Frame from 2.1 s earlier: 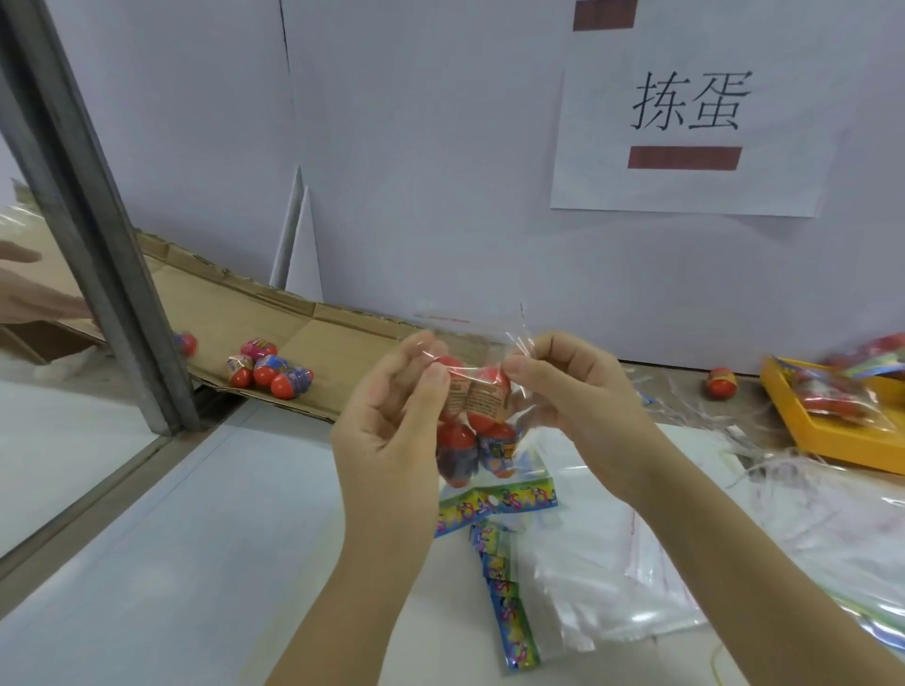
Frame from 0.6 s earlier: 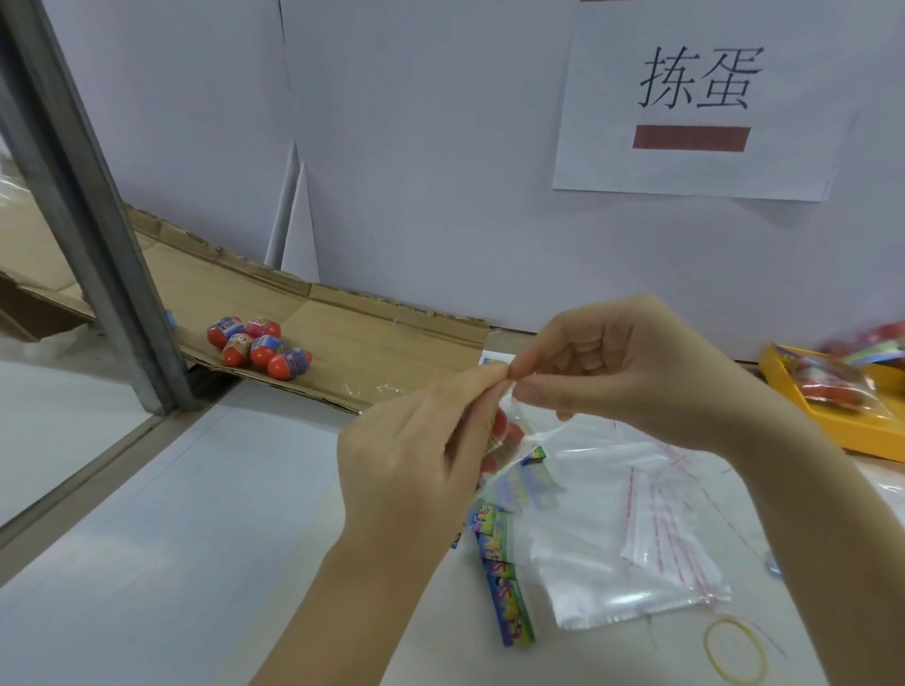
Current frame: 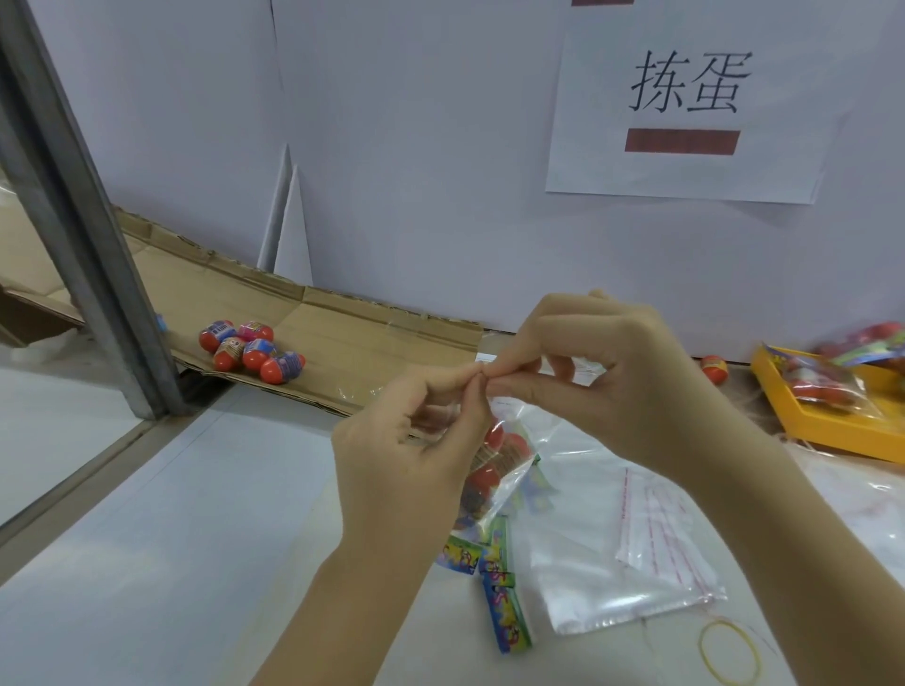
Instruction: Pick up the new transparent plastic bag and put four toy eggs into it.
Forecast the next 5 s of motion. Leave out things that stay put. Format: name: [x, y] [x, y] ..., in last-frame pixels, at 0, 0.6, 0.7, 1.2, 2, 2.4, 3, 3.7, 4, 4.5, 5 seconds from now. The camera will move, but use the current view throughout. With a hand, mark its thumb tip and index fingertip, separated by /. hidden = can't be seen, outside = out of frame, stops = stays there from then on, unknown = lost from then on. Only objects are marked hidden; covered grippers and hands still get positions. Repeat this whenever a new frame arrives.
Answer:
clear plastic bag with four toy eggs: [489, 467] [476, 468] [476, 468] [474, 472] [444, 441] [409, 428] [427, 435] [448, 445] [448, 444] [472, 492] [477, 465]
thin adhesive backing strip: hidden hidden hidden hidden [539, 339] [641, 362] [672, 384] hidden hidden hidden hidden
left hand: [487, 376]/[489, 362] [464, 369]/[471, 356] [474, 371]/[474, 359] [470, 376]/[470, 365] [398, 341]/[403, 335] [338, 334]/[342, 329] [362, 339]/[368, 333] [395, 346]/[398, 339] [396, 349]/[401, 340] [482, 353]/[498, 370] [407, 357]/[408, 338]
right hand: [488, 384]/[482, 377] [469, 371]/[474, 371] [471, 376]/[475, 375] [484, 376]/[481, 383] [568, 339]/[575, 350] [652, 330]/[659, 350] [677, 391]/[662, 385] [636, 368]/[607, 338] [682, 323]/[640, 273] [464, 465]/[432, 407] [469, 450]/[460, 412]

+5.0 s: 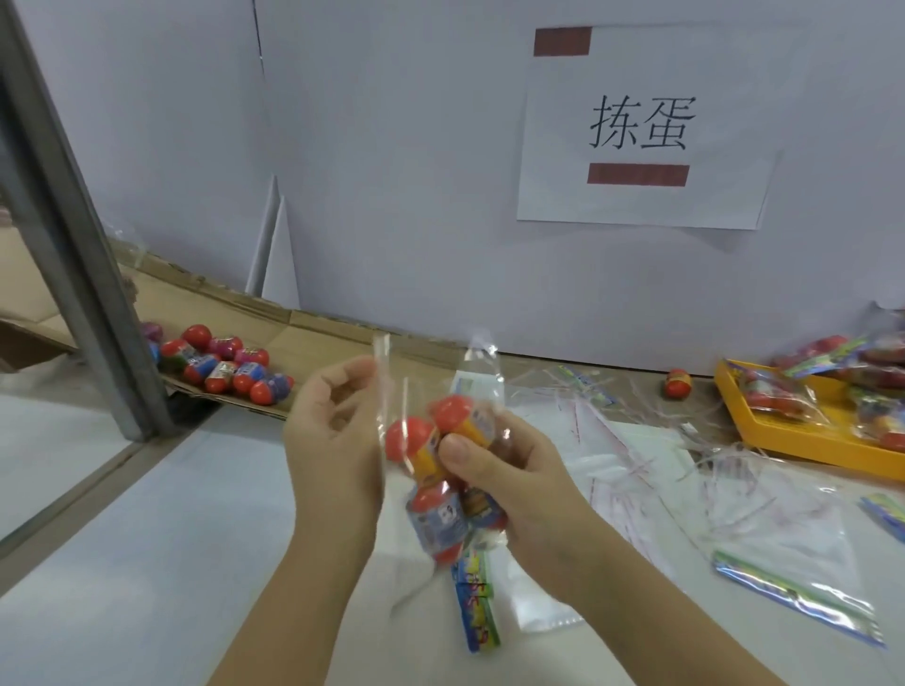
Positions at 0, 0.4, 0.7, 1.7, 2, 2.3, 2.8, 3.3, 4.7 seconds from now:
clear plastic bag with four toy eggs: [444, 475] [479, 432] [493, 444] [476, 448] [490, 442] [491, 444] [502, 442] [507, 450] [517, 441]
left hand: [383, 377]/[383, 360] [464, 396]/[475, 379] [470, 400]/[487, 397] [424, 385]/[454, 389] [437, 389]/[456, 383] [437, 393]/[454, 382] [443, 397]/[472, 364] [445, 410]/[462, 409] [474, 410]/[485, 394]
right hand: [431, 460]/[425, 427] [471, 423]/[470, 372] [494, 391]/[485, 386] [502, 388]/[502, 390] [524, 379]/[521, 381] [533, 382]/[528, 371] [557, 382]/[543, 363] [573, 392]/[561, 379] [572, 379]/[573, 374]

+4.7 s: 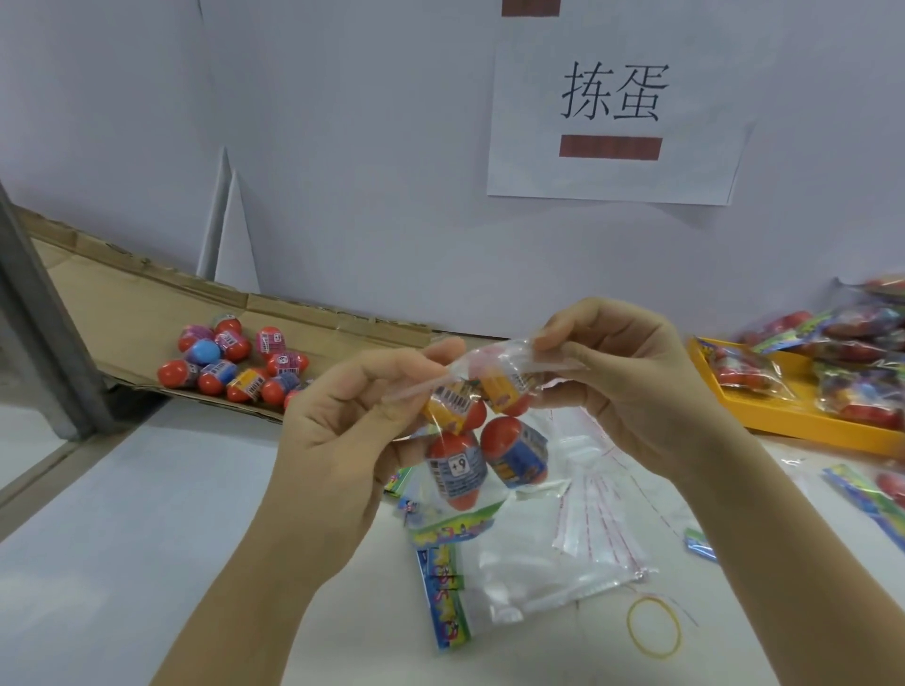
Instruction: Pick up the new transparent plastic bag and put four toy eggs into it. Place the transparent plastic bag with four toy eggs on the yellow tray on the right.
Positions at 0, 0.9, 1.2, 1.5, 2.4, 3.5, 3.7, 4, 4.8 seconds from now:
clear plastic bag with four toy eggs: [482, 427] [474, 417] [482, 403] [487, 391] [483, 389] [528, 432] [706, 496] hidden hidden
clear plastic bag with colorful header: [530, 559] [530, 559] [530, 559] [530, 559] [530, 559] [530, 559] [528, 556] [524, 552] [514, 541]
right hand: [542, 358]/[542, 353] [553, 351]/[549, 353] [553, 340]/[556, 343] [556, 355]/[563, 336] [542, 388]/[554, 332] [532, 387]/[530, 357] [685, 456]/[660, 444] unknown

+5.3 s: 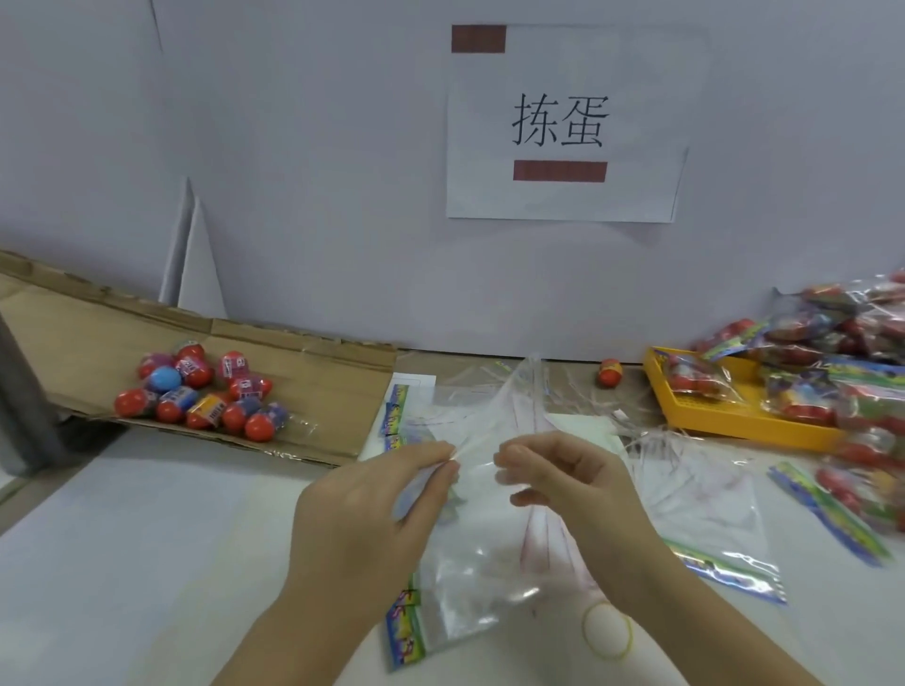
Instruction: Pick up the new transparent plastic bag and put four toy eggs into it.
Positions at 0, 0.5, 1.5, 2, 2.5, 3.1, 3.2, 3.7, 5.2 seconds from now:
clear plastic bag with colorful header: [478, 516] [455, 503] [453, 519] [426, 530] [408, 537] [428, 503] [432, 507] [442, 505] [436, 530]
red toy egg with blue wrapper: [266, 423] [266, 423] [266, 423] [278, 392] [288, 368] [482, 365] [474, 373] [514, 333] [495, 418]
left hand: [455, 463]/[452, 447] [449, 437]/[463, 420] [495, 486]/[473, 447] unknown
right hand: [508, 462]/[497, 451] [536, 444]/[499, 406] [476, 495]/[488, 425] unknown

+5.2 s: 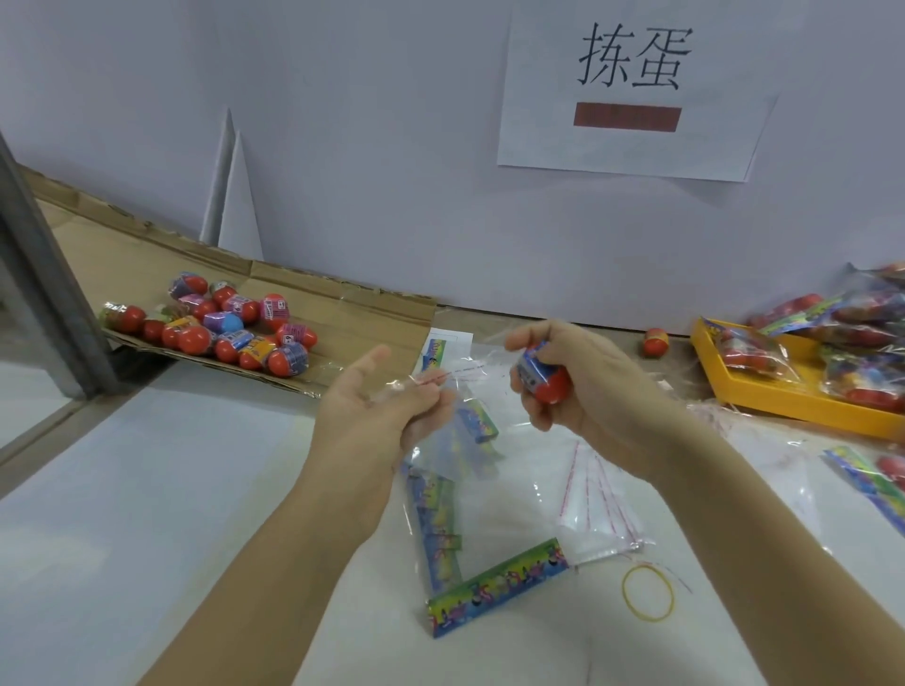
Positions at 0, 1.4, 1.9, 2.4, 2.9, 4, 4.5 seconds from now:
clear plastic bag with colorful header: [481, 481] [459, 464] [463, 465] [458, 460] [461, 393] [452, 367] [360, 317]
red toy egg with blue wrapper: [543, 376] [507, 382] [480, 375] [434, 442] [427, 403] [410, 393] [330, 348]
left hand: [434, 389]/[393, 342] [507, 427]/[504, 368] [505, 414]/[489, 350] [477, 385]/[467, 357] [429, 333]/[452, 348] [460, 398]/[453, 373] [377, 337]/[375, 309]
right hand: [530, 358]/[497, 356] [517, 379]/[500, 356] [479, 368]/[487, 344] [456, 350]/[445, 351] [428, 387]/[424, 383] [470, 399]/[463, 356] unknown

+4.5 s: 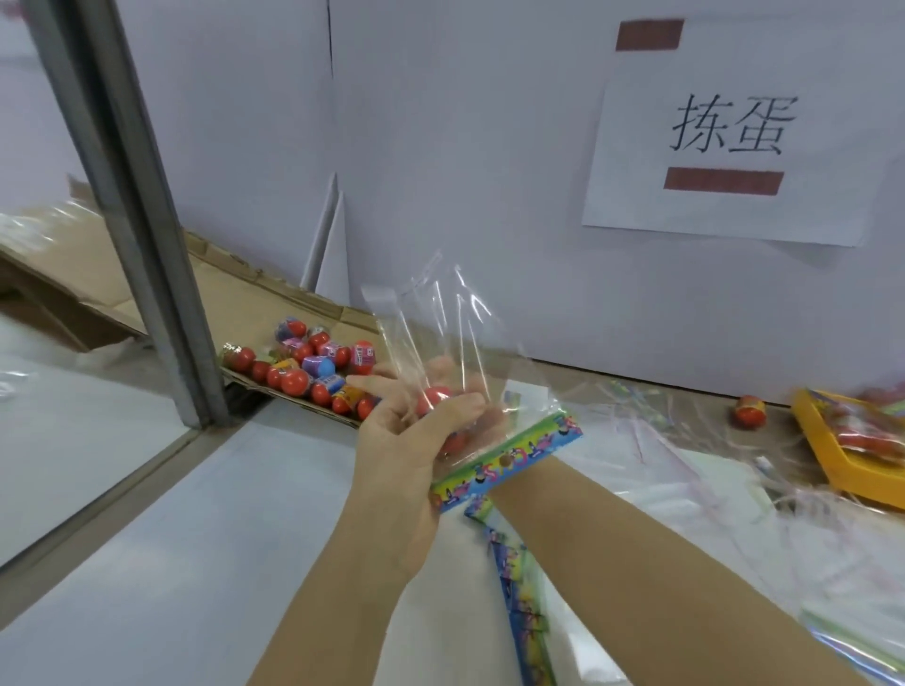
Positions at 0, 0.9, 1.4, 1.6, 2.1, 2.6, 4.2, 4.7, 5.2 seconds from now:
clear plastic bag with colorful header: [464, 385] [582, 482] [590, 484] [593, 485] [610, 500] [608, 482] [590, 431] [515, 403] [532, 402]
red toy egg with blue wrapper: [444, 420] [538, 483] [544, 489] [549, 487] [561, 498] [550, 485] [547, 457] [482, 420] [499, 429]
red toy egg with blue wrapper: [369, 407] [665, 348] [577, 439] [569, 442] [579, 470] [576, 458] [580, 461] [541, 409] [543, 422]
red toy egg with pink wrapper: [435, 431] [435, 431] [435, 431] [435, 431] [435, 431] [435, 431] [435, 431] [504, 386] [568, 343]
left hand: [484, 408]/[474, 374] [607, 517]/[571, 397] [621, 519]/[582, 403] [622, 516]/[590, 424] [638, 540]/[598, 430] [629, 507]/[589, 419] [606, 472]/[602, 453] [526, 414]/[537, 391] [527, 401]/[528, 370]

